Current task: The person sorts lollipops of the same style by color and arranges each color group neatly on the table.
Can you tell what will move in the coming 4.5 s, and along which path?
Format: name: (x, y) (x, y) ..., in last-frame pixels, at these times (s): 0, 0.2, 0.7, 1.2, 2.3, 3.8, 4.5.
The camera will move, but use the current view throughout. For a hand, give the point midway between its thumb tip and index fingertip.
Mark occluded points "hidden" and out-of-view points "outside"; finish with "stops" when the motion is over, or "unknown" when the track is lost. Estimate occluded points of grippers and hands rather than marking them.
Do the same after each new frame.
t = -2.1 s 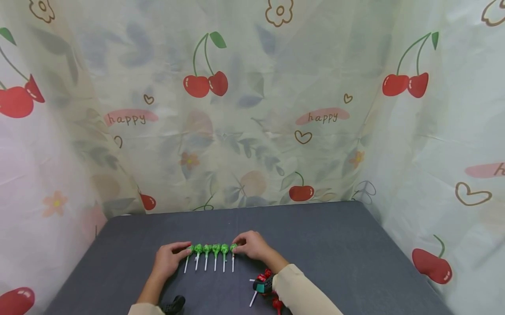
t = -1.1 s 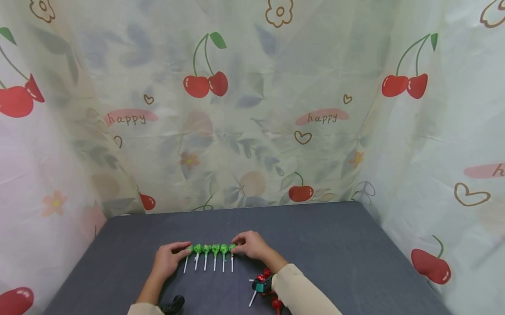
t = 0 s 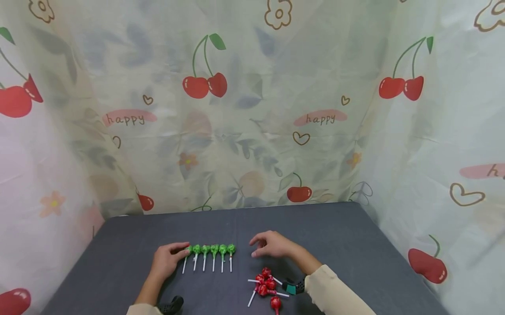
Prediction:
red lollipop: (267, 273) (267, 273) (266, 273) (267, 272) (256, 246) stops
right hand: (251, 247) (257, 254) (263, 268) (264, 270) (254, 243) stops

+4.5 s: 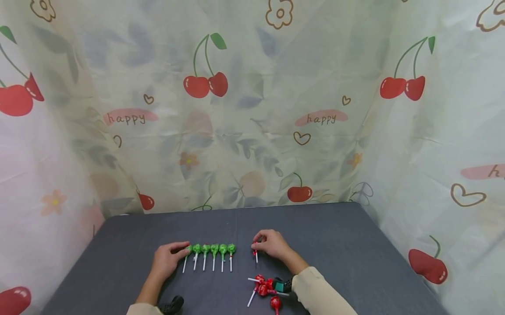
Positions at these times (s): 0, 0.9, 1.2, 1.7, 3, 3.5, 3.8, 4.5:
right hand: (253, 241) (263, 238) (262, 238) (259, 241) (259, 245) (257, 266) (258, 275) (265, 277)

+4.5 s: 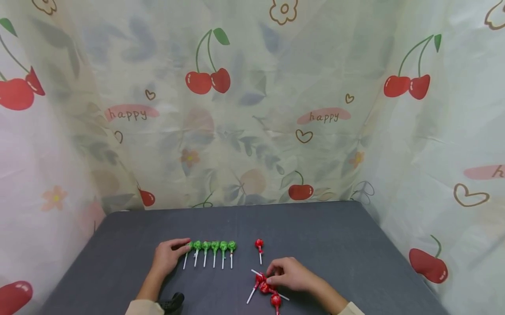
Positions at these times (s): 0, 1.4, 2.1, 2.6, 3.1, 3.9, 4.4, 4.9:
red lollipop: (269, 280) (277, 248) (274, 247) (268, 244) stops
right hand: (266, 275) (274, 245) (270, 242) (267, 238) (266, 238) (266, 237) (265, 237) (259, 257)

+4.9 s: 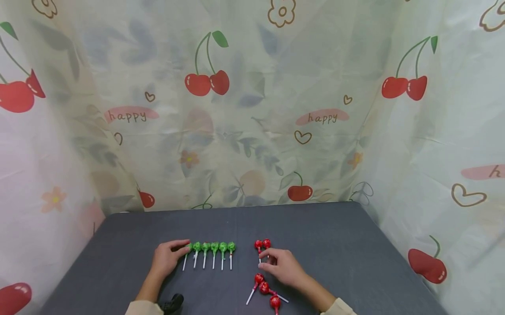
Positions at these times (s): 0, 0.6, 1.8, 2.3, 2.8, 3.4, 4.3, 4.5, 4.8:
red lollipop: (259, 279) (259, 277) (262, 248) (275, 234) (279, 242) stops
right hand: (258, 258) (254, 273) (260, 243) (272, 231) (274, 238) (271, 239) (272, 238) stops

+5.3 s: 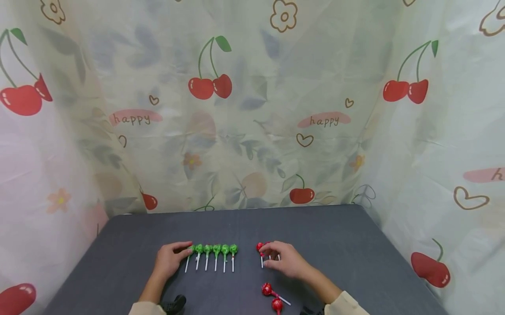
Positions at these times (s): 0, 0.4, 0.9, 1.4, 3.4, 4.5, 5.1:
red lollipop: (267, 289) (267, 289) (267, 289) (269, 268) (286, 245) hidden (286, 246)
right hand: (262, 255) (261, 276) (263, 284) (266, 265) (282, 241) (277, 249) (270, 281)

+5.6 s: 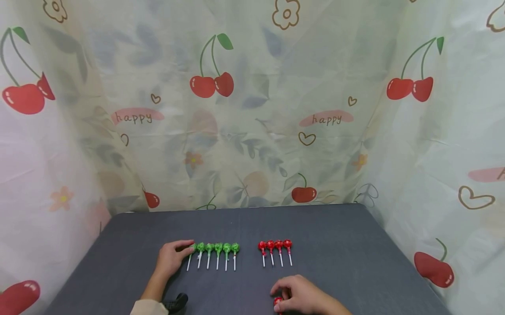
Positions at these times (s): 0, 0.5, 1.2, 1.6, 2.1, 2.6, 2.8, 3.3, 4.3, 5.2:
red lollipop: (279, 302) (281, 298) (294, 275) (299, 258) (300, 245) stops
right hand: (272, 297) (276, 295) (290, 271) (294, 255) (295, 241) (293, 239) (293, 239) (292, 239) (295, 238) (307, 238)

